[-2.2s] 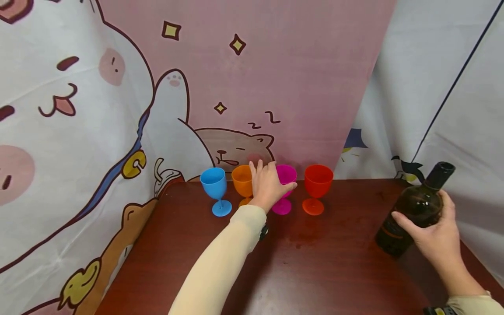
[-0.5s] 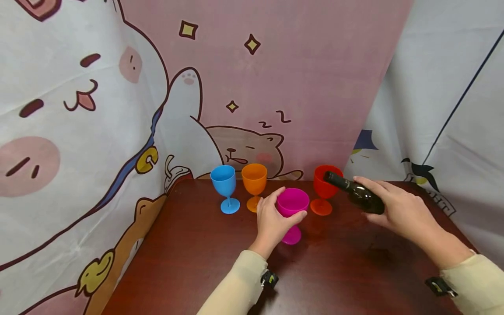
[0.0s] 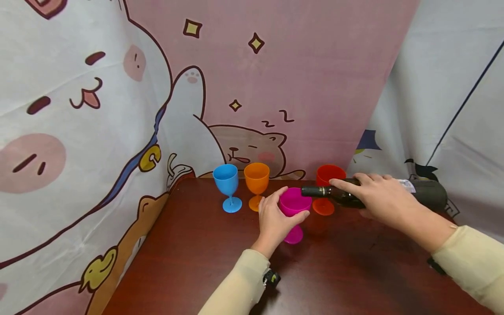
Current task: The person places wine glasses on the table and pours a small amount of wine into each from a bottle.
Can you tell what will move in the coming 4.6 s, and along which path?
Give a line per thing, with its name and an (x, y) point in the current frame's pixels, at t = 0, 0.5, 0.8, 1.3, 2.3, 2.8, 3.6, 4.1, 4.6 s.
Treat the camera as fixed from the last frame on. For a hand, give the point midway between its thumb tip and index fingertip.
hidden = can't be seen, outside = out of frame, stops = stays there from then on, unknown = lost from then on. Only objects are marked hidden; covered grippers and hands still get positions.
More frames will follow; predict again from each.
dark green wine bottle: (378, 194) (378, 192) (378, 191) (379, 193) (355, 226) (397, 217) (429, 215) stops
right hand: (352, 197) (349, 197) (349, 197) (349, 198) (345, 218) (389, 204) (441, 203) stops

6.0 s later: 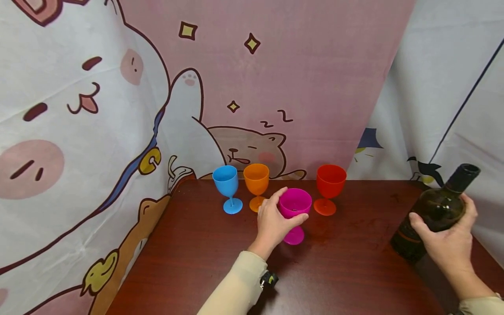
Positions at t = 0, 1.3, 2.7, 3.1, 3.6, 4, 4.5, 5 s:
magenta plastic goblet: (295, 211) (295, 183) stops
red plastic goblet: (329, 186) (329, 186) (337, 186) (303, 205) (277, 211) stops
dark green wine bottle: (432, 215) (433, 216) (434, 215) (432, 216) (432, 216) (398, 209) (353, 198) (359, 188)
left hand: (303, 201) (299, 174) (342, 179) (310, 196) (284, 201) stops
right hand: (445, 206) (445, 206) (444, 207) (445, 207) (445, 207) (397, 200) (341, 198) (336, 193)

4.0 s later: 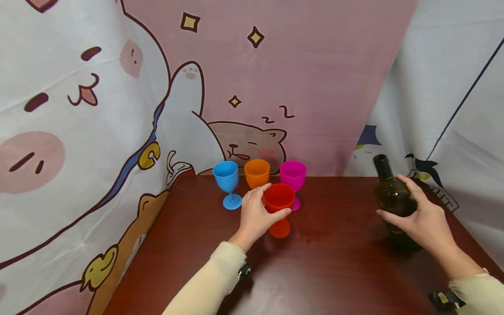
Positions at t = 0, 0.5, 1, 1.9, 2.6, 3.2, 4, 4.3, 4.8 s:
dark green wine bottle: (397, 204) (354, 193) (360, 184) (368, 176) (360, 174) (330, 191) (442, 201) (443, 206) (443, 209)
right hand: (396, 195) (343, 193) (337, 188) (342, 181) (333, 179) (324, 184) (456, 188) (456, 194) (457, 200)

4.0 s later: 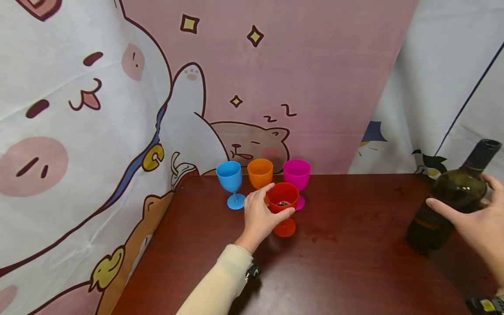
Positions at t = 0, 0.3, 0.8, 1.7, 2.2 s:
red plastic goblet: (283, 205) (284, 205) (284, 206) (296, 203) (321, 197)
dark green wine bottle: (451, 199) (452, 204) (453, 208) stops
left hand: (289, 196) (289, 196) (289, 196) (302, 194) (327, 189)
right hand: (466, 186) (467, 192) (467, 198) stops

